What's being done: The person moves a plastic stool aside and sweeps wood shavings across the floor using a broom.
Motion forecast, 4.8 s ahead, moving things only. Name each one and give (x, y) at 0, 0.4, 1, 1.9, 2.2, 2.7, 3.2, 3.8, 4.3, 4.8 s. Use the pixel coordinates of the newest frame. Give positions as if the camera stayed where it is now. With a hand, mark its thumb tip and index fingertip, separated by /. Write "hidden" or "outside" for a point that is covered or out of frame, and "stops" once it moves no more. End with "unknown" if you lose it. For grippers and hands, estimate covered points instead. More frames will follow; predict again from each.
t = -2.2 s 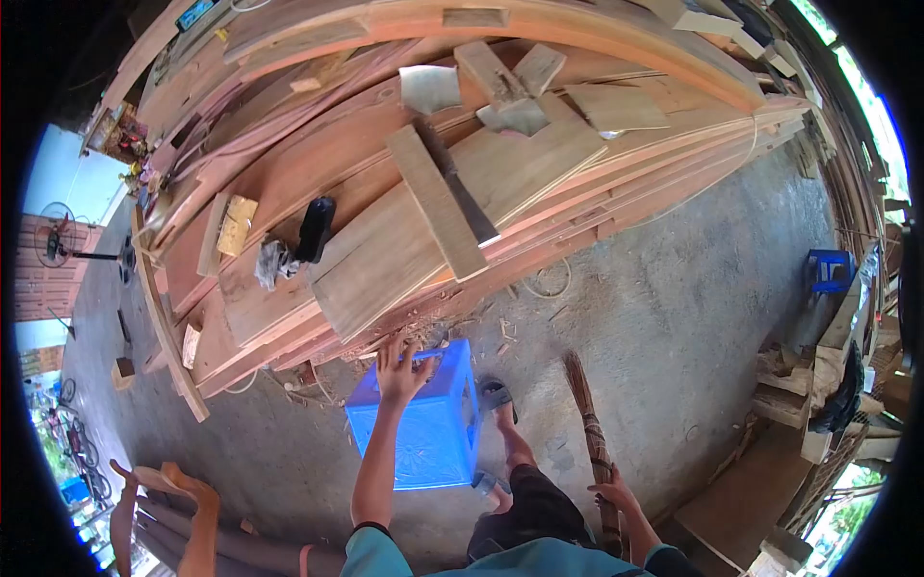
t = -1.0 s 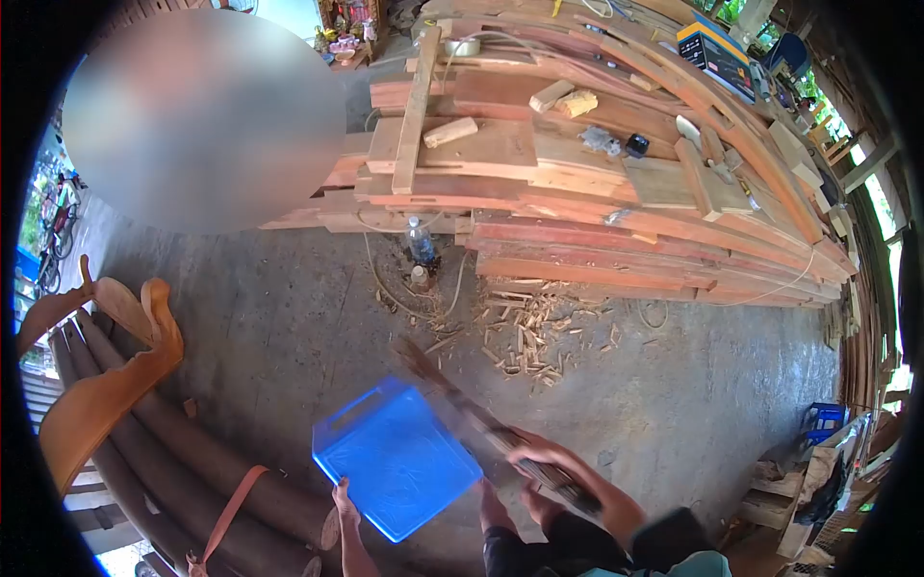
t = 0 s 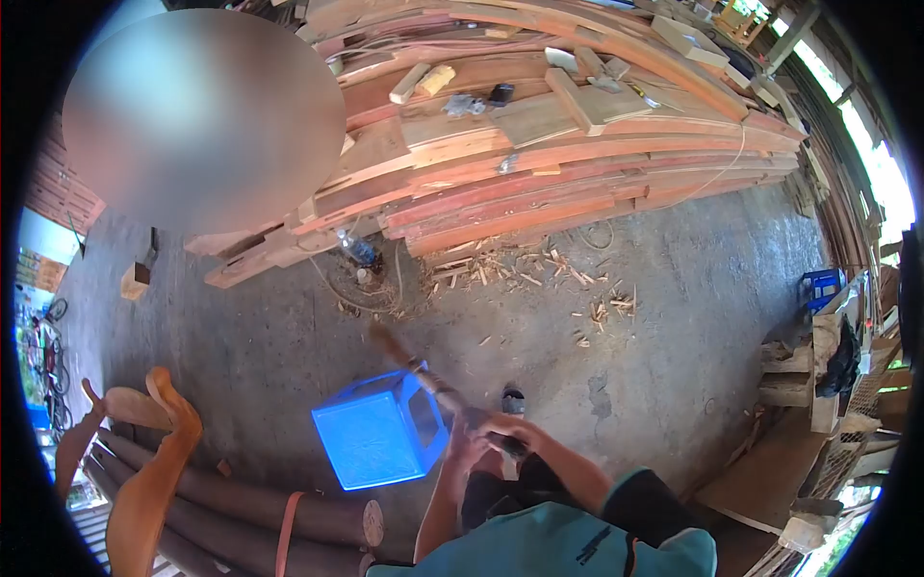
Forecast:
bundled twig broom: (445, 394) (513, 352) (496, 351) (484, 342) (563, 304) (509, 345) (628, 345) (538, 286) (567, 318) (567, 304)
left hand: (457, 420)/(476, 421) (547, 399)/(543, 406) (538, 391)/(538, 394) (512, 383)/(511, 387) (579, 341)/(576, 349) (539, 393)/(537, 396) (629, 392)/(624, 398) (555, 311)/(554, 315) (592, 359)/(585, 360) (578, 329)/(574, 335)
right hand: (484, 436)/(479, 428) (529, 418)/(525, 413) (522, 413)/(516, 404) (508, 390)/(508, 380) (558, 354)/(559, 348) (537, 401)/(535, 391) (619, 399)/(619, 394) (588, 343)/(580, 323) (597, 404)/(602, 375) (565, 353)/(572, 342)

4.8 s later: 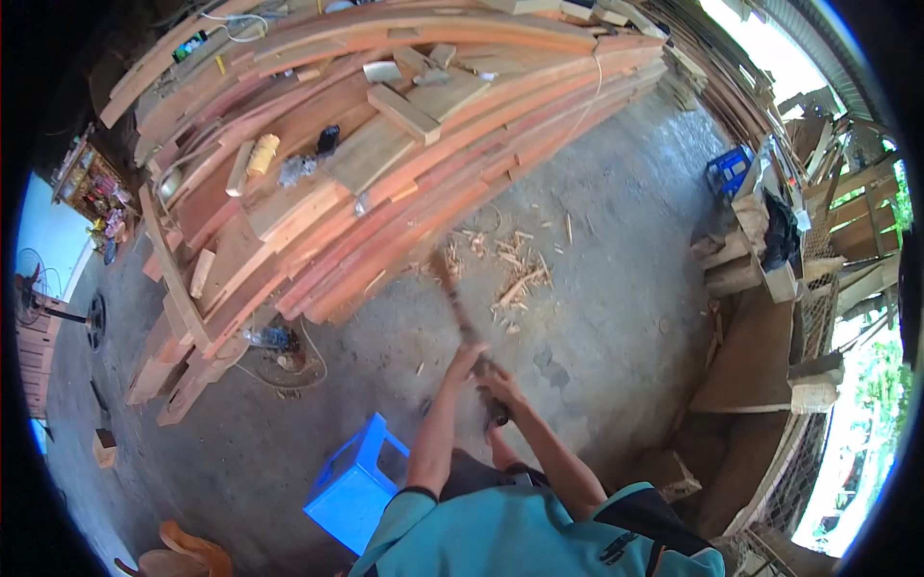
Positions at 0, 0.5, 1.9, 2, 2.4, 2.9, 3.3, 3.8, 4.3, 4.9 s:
bundled twig broom: (465, 329) (424, 369) (540, 299) (563, 297) (506, 362) (582, 316) (502, 329) (544, 265) (509, 266) (611, 260)
wood shavings: (498, 267) (498, 267) (534, 249) (554, 243) (563, 260) stops
left hand: (486, 346)/(485, 353) (483, 396)/(479, 392) (560, 335)/(541, 328) (576, 338)/(558, 330) (564, 387)/(565, 395) (595, 357)/(591, 368) (543, 364)/(543, 372) (551, 305)/(544, 308) (537, 308)/(528, 316) (640, 300)/(621, 301)
right hand: (480, 379)/(485, 362) (479, 417)/(472, 403) (549, 351)/(551, 345) (568, 343)/(570, 337) (569, 408)/(559, 397) (594, 370)/(593, 363) (557, 383)/(547, 359) (534, 312)/(546, 299) (547, 308)/(544, 294) (650, 313)/(645, 301)

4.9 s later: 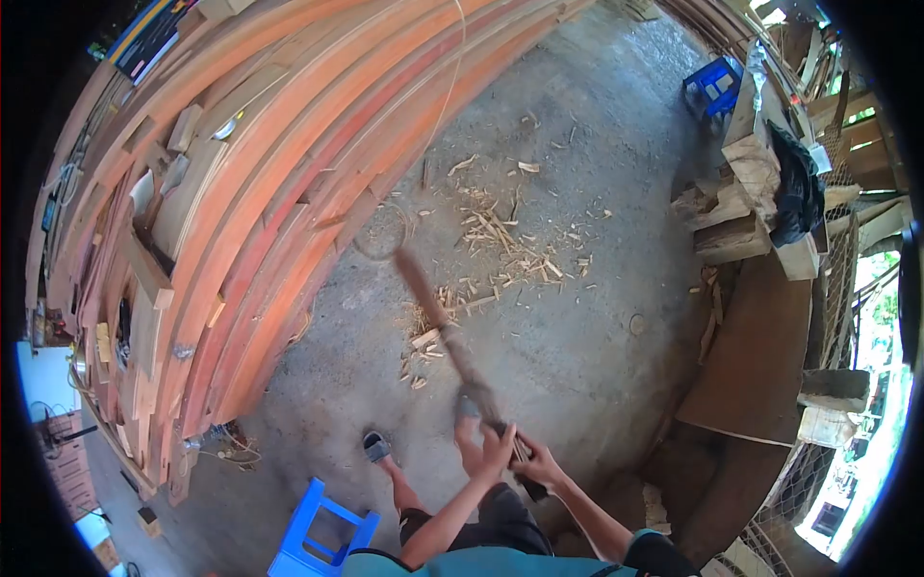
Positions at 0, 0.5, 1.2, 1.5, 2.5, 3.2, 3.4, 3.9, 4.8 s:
bundled twig broom: (462, 361) (537, 346) (424, 437) (487, 336) (638, 296) (569, 341) (604, 262) (532, 255) (567, 200)
wood shavings: (488, 263) (528, 247) (517, 209) stops
left hand: (511, 423)/(487, 417) (575, 382)/(578, 388) (462, 427)/(478, 427) (509, 368)/(513, 377) (660, 315)/(663, 321) (590, 337)/(607, 342) (649, 285)/(643, 301) (613, 291)/(611, 302) (625, 239)/(620, 245)
right hand: (512, 462)/(516, 428) (582, 408)/(578, 389) (472, 468)/(464, 451) (500, 398)/(508, 387) (690, 326)/(683, 326) (634, 352)/(613, 341) (672, 311)/(663, 292) (640, 340)/(618, 308) (649, 270)/(638, 245)

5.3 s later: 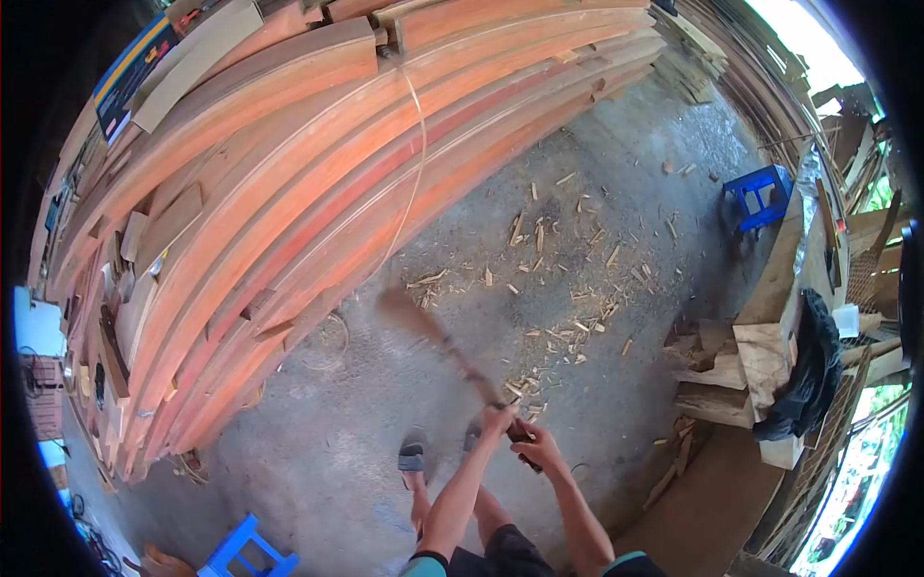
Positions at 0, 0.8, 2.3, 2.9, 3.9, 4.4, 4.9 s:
bundled twig broom: (465, 368) (484, 316) (473, 386) (552, 335) (594, 239) (597, 179) (642, 207)
left hand: (513, 407)/(509, 411) (532, 377)/(532, 385) (445, 310)/(444, 306) (482, 241)/(489, 249) (558, 144)/(557, 159) (570, 127)/(561, 126) (583, 128)/(590, 135)
right hand: (512, 444)/(512, 418) (525, 405)/(528, 387) (465, 331)/(460, 336) (519, 258)/(518, 267) (574, 176)/(571, 178) (574, 149)/(569, 149) (593, 156)/(590, 156)

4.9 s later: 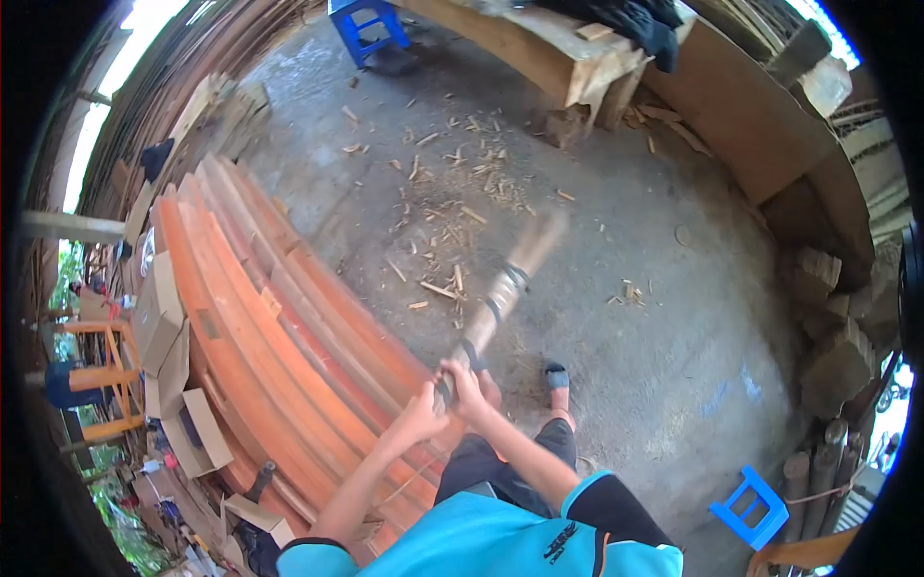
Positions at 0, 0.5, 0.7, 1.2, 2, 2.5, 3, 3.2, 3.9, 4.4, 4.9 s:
bundled twig broom: (494, 309) (590, 328) (516, 268) (644, 333) (402, 117) (579, 225) (365, 102) (378, 115) (466, 189) (470, 242) (416, 186)
left hand: (448, 415)/(436, 386) (567, 391)/(562, 390) (552, 339)/(543, 337) (613, 383)/(606, 388) (405, 174)/(392, 176) (542, 237)/(532, 244) (418, 128)/(409, 137) (400, 148)/(416, 160) (493, 161)/(500, 158) (505, 205)/(508, 200) (448, 169)/(458, 177)
right hand: (446, 363)/(446, 365) (551, 363)/(550, 367) (519, 320)/(524, 324) (601, 358)/(596, 361) (382, 152)/(386, 158) (537, 240)/(527, 249) (389, 131)/(389, 139) (412, 138)/(415, 143) (505, 144)/(489, 152) (532, 184)/(505, 195) (466, 176)/(452, 167)

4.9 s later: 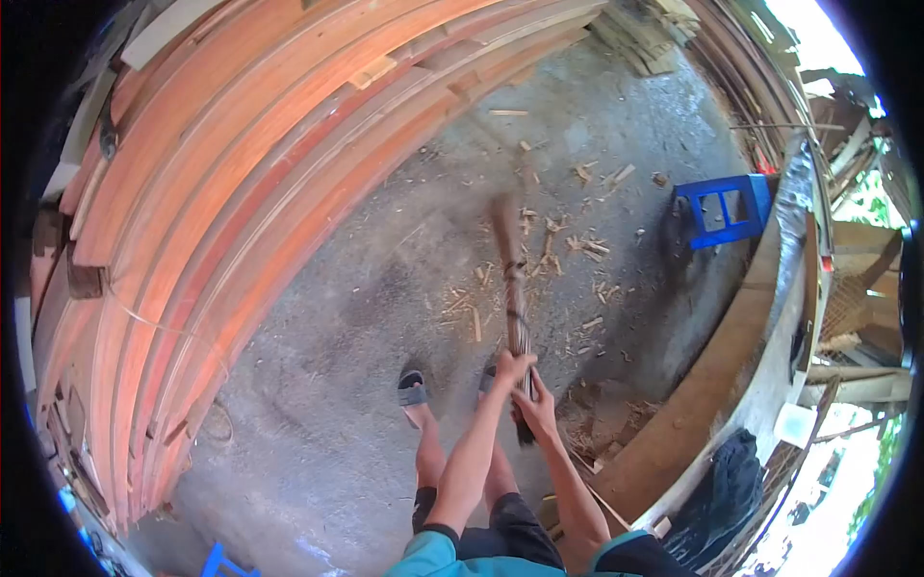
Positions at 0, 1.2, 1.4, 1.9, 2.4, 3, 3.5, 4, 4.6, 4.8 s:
bundled twig broom: (515, 310) (668, 323) (610, 435) (671, 312) (593, 458) (698, 257) (617, 383) (603, 289) (624, 300) (598, 330)
left hand: (533, 355)/(522, 360) (669, 370)/(664, 380) (641, 428)/(647, 432) (678, 355)/(677, 364) (635, 424)/(643, 432) (682, 309)/(676, 325) (618, 392)/(597, 376) (631, 295)/(629, 296) (664, 301)/(653, 301) (620, 329)/(609, 329)
right hand: (516, 397)/(533, 371) (688, 417)/(684, 388) (655, 466)/(640, 451) (693, 358)/(692, 344) (626, 453)/(616, 445) (687, 341)/(689, 328) (622, 365)/(579, 357) (597, 286)/(589, 283) (613, 299)/(590, 291) (591, 316)/(574, 298)

